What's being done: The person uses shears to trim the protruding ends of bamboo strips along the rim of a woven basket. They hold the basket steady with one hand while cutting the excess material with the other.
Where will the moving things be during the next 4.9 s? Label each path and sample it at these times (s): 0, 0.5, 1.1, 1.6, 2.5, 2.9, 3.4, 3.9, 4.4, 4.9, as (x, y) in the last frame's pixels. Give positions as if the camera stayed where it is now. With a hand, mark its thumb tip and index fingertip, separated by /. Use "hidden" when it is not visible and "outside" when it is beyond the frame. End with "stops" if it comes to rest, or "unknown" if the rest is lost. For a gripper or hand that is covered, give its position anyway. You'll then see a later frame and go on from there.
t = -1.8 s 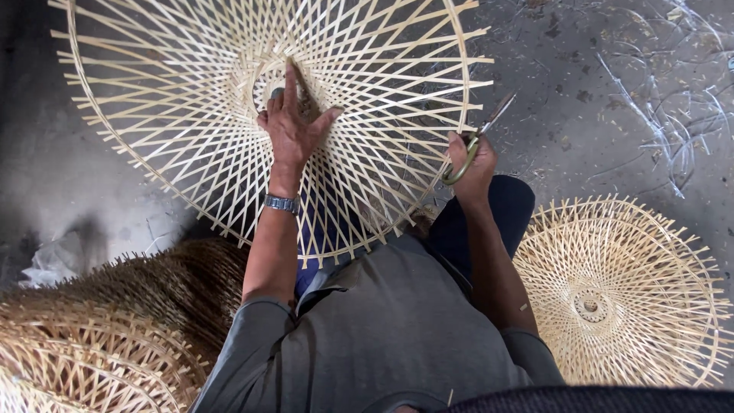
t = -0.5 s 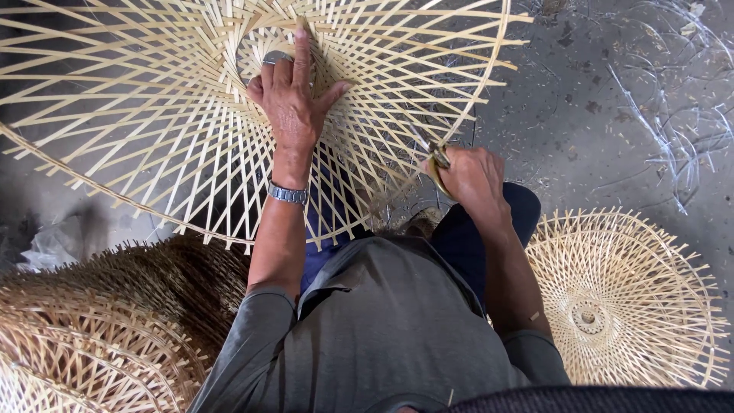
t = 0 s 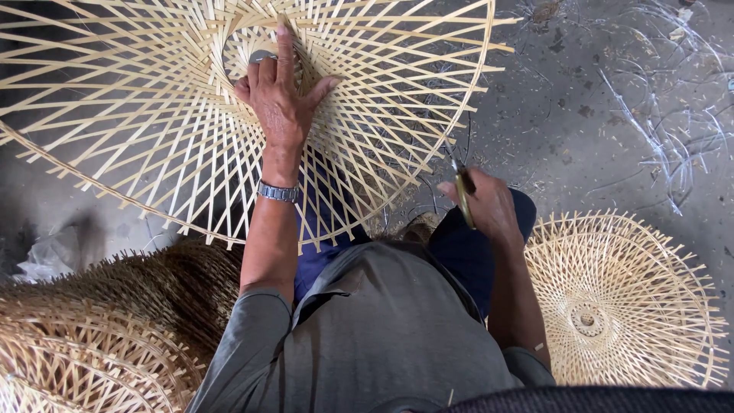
round woven bamboo basket frame: (262, 57) (277, 55) (285, 56) (288, 58) (289, 60) (274, 55) (264, 56) (271, 65) (269, 71) (275, 68)
brass-handled shears: (461, 178) (442, 141) (442, 141) (442, 140) (442, 141) (451, 156) (465, 164) (422, 133) (434, 138) (444, 133)
left hand: (341, 85)/(281, 31) (358, 93)/(309, 34) (363, 93)/(317, 35) (362, 94)/(320, 37) (364, 96)/(324, 39) (354, 87)/(302, 32) (348, 77)/(280, 29) (354, 80)/(285, 39) (351, 79)/(283, 42) (356, 81)/(292, 42)
right hand: (440, 186)/(462, 192) (420, 157)/(454, 159) (419, 158)/(456, 166) (420, 160)/(459, 166) (421, 158)/(459, 169) (432, 167)/(460, 176) (451, 171)/(450, 179) (406, 145)/(424, 163) (413, 153)/(442, 166) (429, 146)/(465, 155)

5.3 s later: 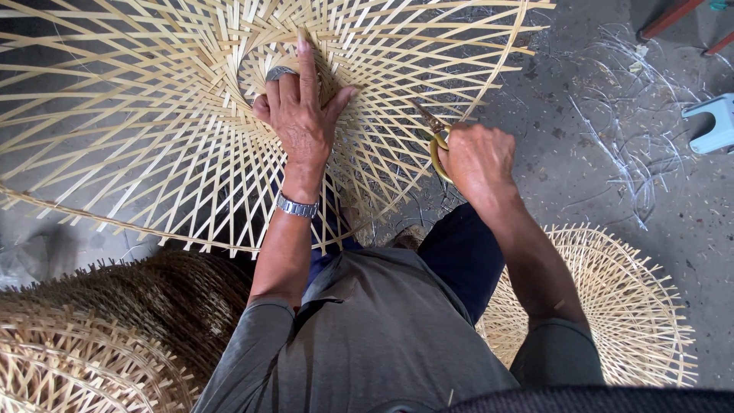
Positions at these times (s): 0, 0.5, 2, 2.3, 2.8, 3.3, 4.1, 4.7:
round woven bamboo basket frame: (276, 71) (271, 69) (193, 178) (184, 178) (189, 176) (191, 177) stops
brass-handled shears: (439, 134) (442, 134) (384, 182) (409, 178) (400, 161) (402, 153) (403, 153) (405, 166)
left hand: (358, 94)/(300, 47) (353, 88)/(294, 46) (267, 167)/(209, 162) (259, 167)/(184, 149) (259, 174)/(192, 147) (264, 175)/(196, 148) (265, 180)/(201, 149) (264, 178)/(204, 146)
right hand: (433, 145)/(461, 153) (427, 149)/(463, 139) (375, 198)/(402, 194) (399, 183)/(398, 183) (390, 170)/(391, 162) (390, 164)/(396, 158) (388, 163)/(399, 163) (393, 173)/(400, 175)

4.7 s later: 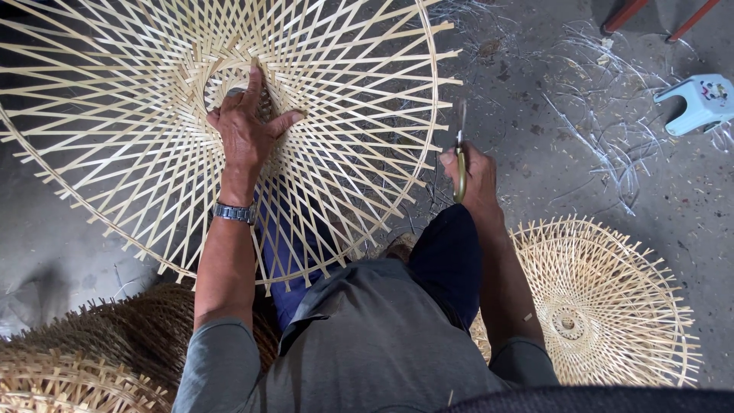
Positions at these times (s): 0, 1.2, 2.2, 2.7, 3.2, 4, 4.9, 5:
round woven bamboo basket frame: (236, 95) (236, 104) (240, 104) (238, 105) (235, 107) (238, 111) (229, 108) (229, 108)
brass-handled shears: (460, 149) (454, 141) (460, 139) (456, 132) (456, 139) (447, 140) stops
left hand: (305, 119)/(255, 64) (304, 130)/(258, 74) (312, 133)/(267, 69) (304, 137)/(269, 80) (302, 139)/(266, 80) (303, 144)/(272, 86) (296, 148)/(269, 87) (296, 149)/(267, 87)
right hand: (445, 151)/(450, 160) (439, 144)/(448, 160) (443, 139)/(452, 146) (437, 138)/(452, 145) (438, 142)/(449, 147) (429, 146)/(444, 164) (426, 138)/(437, 146) (425, 139)/(438, 148)

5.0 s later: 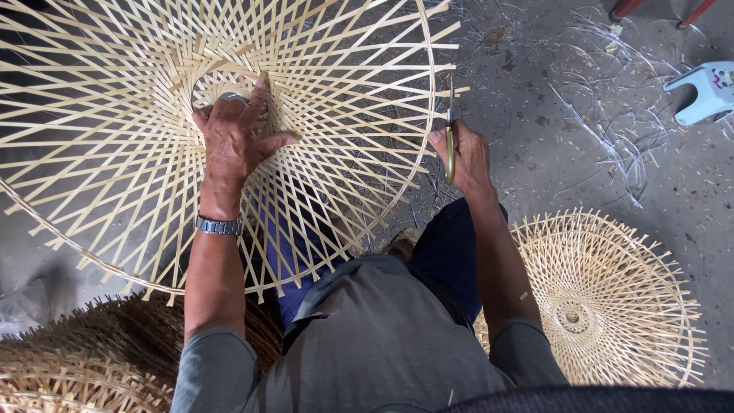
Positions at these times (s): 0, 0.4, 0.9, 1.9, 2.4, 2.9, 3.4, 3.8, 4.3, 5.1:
round woven bamboo basket frame: (229, 100) (285, 28) outside outside outside (329, 4) outside outside outside outside
brass-handled shears: (450, 128) (513, 120) (534, 141) (540, 135) (546, 133) (540, 136) (547, 133) (556, 124) (561, 132) (579, 96)
left hand: (298, 142)/(268, 78) (344, 97)/(334, 18) (392, 65)/outside (388, 70)/outside (385, 75)/outside (387, 78)/outside (388, 74)/outside (392, 72)/outside (391, 62)/outside (390, 59)/outside
right hand: (430, 131)/(443, 141) (494, 120)/(495, 143) (506, 136)/(500, 143) (524, 124)/(527, 145) (531, 124)/(527, 151) (522, 131)/(526, 160) (531, 125)/(531, 143) (538, 116)/(539, 138) (544, 126)/(536, 152) (565, 84)/(551, 111)

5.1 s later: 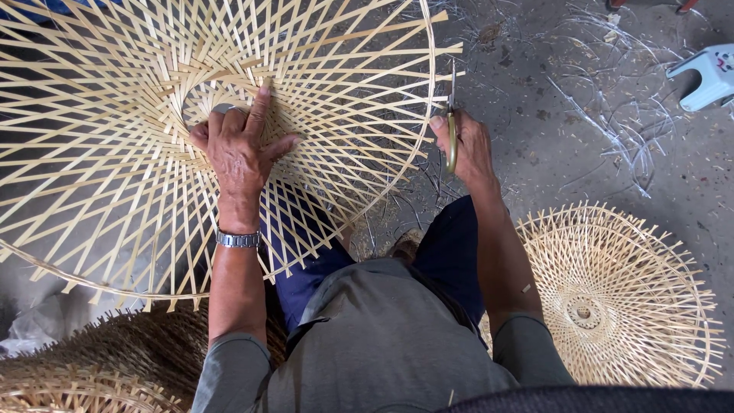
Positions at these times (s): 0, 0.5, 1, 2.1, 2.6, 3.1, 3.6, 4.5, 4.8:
round woven bamboo basket frame: (221, 111) (216, 110) (216, 108) (211, 98) (207, 98) (204, 91) (199, 80) (200, 87) (198, 87)
brass-handled shears: (452, 116) (453, 117) (459, 125) (474, 110) (464, 110) (467, 79) (470, 88) (463, 96) (467, 91)
left hand: (299, 146)/(265, 87) (296, 144)/(260, 87) (293, 143)/(261, 85) (289, 140)/(259, 78) (283, 145)/(257, 79) (282, 142)/(261, 73) (276, 134)/(257, 77) (278, 138)/(261, 81) (272, 138)/(254, 80)
right hand: (436, 116)/(440, 129) (436, 117)/(445, 133) (445, 127)/(448, 135) (459, 113)/(453, 126) (442, 122)/(478, 112) (449, 104)/(493, 71) (473, 90)/(502, 79) (452, 108)/(487, 93) (461, 108)/(493, 87)

